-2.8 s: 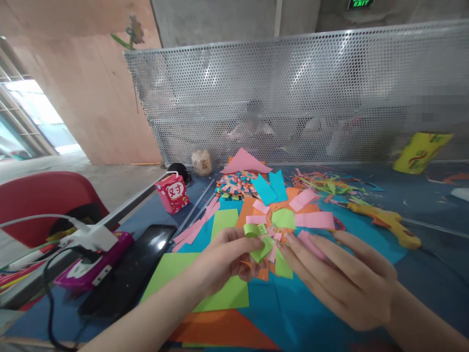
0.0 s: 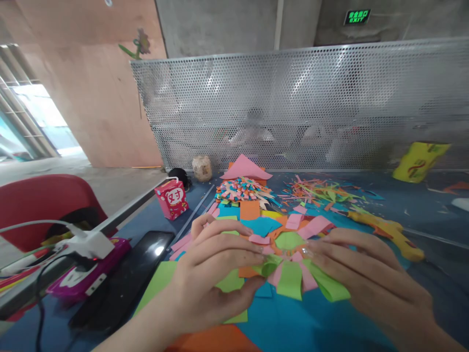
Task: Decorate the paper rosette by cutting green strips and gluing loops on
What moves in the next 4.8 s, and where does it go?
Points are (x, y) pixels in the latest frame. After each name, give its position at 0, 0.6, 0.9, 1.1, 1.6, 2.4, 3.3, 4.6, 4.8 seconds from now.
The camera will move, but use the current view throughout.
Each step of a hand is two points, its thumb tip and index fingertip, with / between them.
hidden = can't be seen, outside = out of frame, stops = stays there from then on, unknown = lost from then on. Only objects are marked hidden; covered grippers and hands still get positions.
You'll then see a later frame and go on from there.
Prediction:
multicolored paper rosette with ribbon tails: (289, 246) (290, 244) (289, 243) (291, 241) (285, 245) (281, 256) (282, 260) stops
left hand: (257, 270)/(269, 266) (254, 269)/(270, 270) (258, 265)/(278, 248) (250, 254)/(261, 229) (260, 227)/(262, 210) (263, 225)/(265, 199) (259, 229)/(266, 199) (257, 227)/(274, 199) (256, 229)/(272, 199)
right hand: (326, 264)/(315, 259) (326, 260)/(330, 252) (329, 252)/(326, 245) (324, 242)/(310, 233) (305, 223)/(299, 225) (293, 229)/(294, 237) (291, 231)/(293, 239) (292, 230)/(287, 237) (292, 230)/(287, 237)

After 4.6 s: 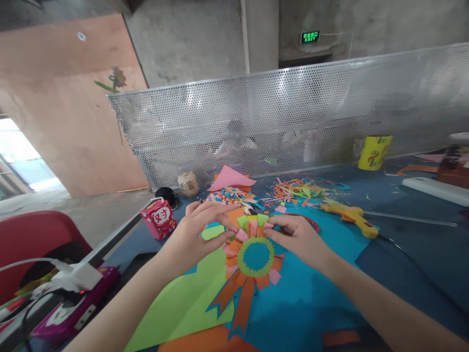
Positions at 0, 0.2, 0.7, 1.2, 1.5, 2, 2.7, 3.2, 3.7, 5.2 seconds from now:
multicolored paper rosette with ribbon tails: (256, 256) (257, 256) (256, 260) (256, 254) (258, 245) (259, 241) (262, 233) (262, 232) (264, 230) (272, 218)
left hand: (232, 232)/(242, 206) (231, 234)/(240, 206) (238, 222)/(240, 191) (248, 213)/(248, 192) (146, 172)/(149, 166) (170, 194)/(159, 189) (242, 234)/(239, 221) (242, 236)/(238, 224) (215, 216)/(207, 203) (227, 223)/(226, 217)
right hand: (263, 230)/(262, 237) (263, 230)/(261, 237) (262, 232)/(264, 240) (262, 229)/(264, 236) (266, 222)/(268, 229) (268, 221)/(270, 228) (272, 214)/(270, 218) (274, 213)/(272, 216) (275, 213)/(275, 218) (281, 205)/(284, 205)

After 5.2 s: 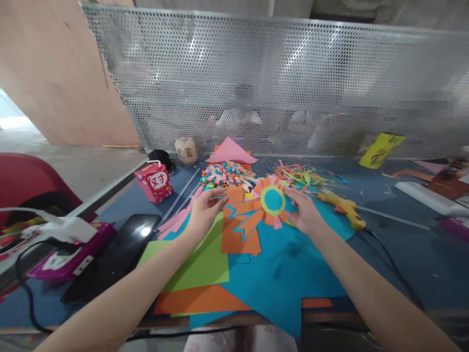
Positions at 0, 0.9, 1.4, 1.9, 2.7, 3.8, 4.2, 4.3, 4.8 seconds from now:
multicolored paper rosette with ribbon tails: (273, 199) (255, 236) (255, 238) (257, 233) (264, 210) (261, 211) stops
left hand: (229, 198)/(227, 192) (242, 212)/(239, 205) (240, 208)/(239, 203) (236, 202)/(235, 200) (235, 206)/(239, 217) (232, 204)/(238, 215) (241, 216)/(239, 221) (241, 217)/(239, 220) (242, 217)/(241, 216)
right hand: (285, 188)/(286, 188) (260, 212)/(258, 216) (260, 216)/(259, 218) (263, 211)/(266, 215) (277, 231)/(263, 236) (268, 234)/(260, 235) (270, 236)/(260, 238) (270, 238)/(259, 239) (268, 241)/(257, 241)

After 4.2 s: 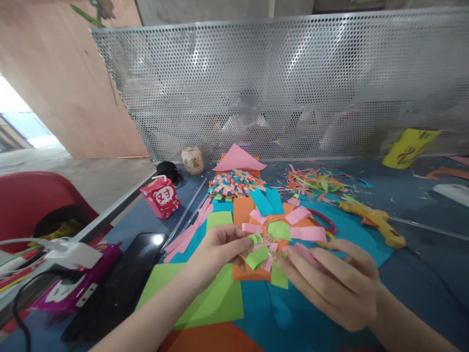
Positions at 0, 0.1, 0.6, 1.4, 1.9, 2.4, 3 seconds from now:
multicolored paper rosette with ribbon tails: (278, 234) (278, 233) (276, 234) (276, 232) (282, 246) (275, 255) (275, 252)
left hand: (256, 240)/(253, 245) (256, 241)/(253, 244) (256, 241)/(255, 238) (248, 226)/(251, 238) (242, 219)/(247, 214) (249, 228)/(251, 222) (250, 230)/(251, 225)
right hand: (293, 266)/(281, 269) (292, 268)/(280, 270) (290, 272)/(277, 272) (297, 251)/(283, 253) (295, 220)/(293, 223) (286, 227)/(283, 231) (286, 226)/(283, 228)

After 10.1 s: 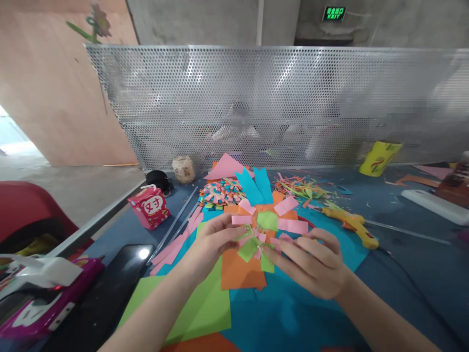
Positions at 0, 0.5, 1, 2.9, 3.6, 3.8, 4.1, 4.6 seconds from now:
multicolored paper rosette with ribbon tails: (267, 223) (266, 221) (266, 221) (273, 237) (268, 248) (268, 248) (267, 240) (272, 228)
left hand: (246, 227)/(251, 224) (247, 231)/(247, 223) (244, 225)/(247, 221) (232, 207)/(235, 200) (246, 224)/(246, 220) (246, 224)/(247, 222) (234, 211)/(237, 206) (238, 213)/(248, 211)
right hand: (278, 252)/(267, 257) (275, 254)/(266, 257) (275, 253)/(266, 256) (288, 213)/(283, 214) (279, 223)/(276, 224) (279, 223)/(275, 224) (281, 219)/(276, 218) (285, 237)/(274, 241)

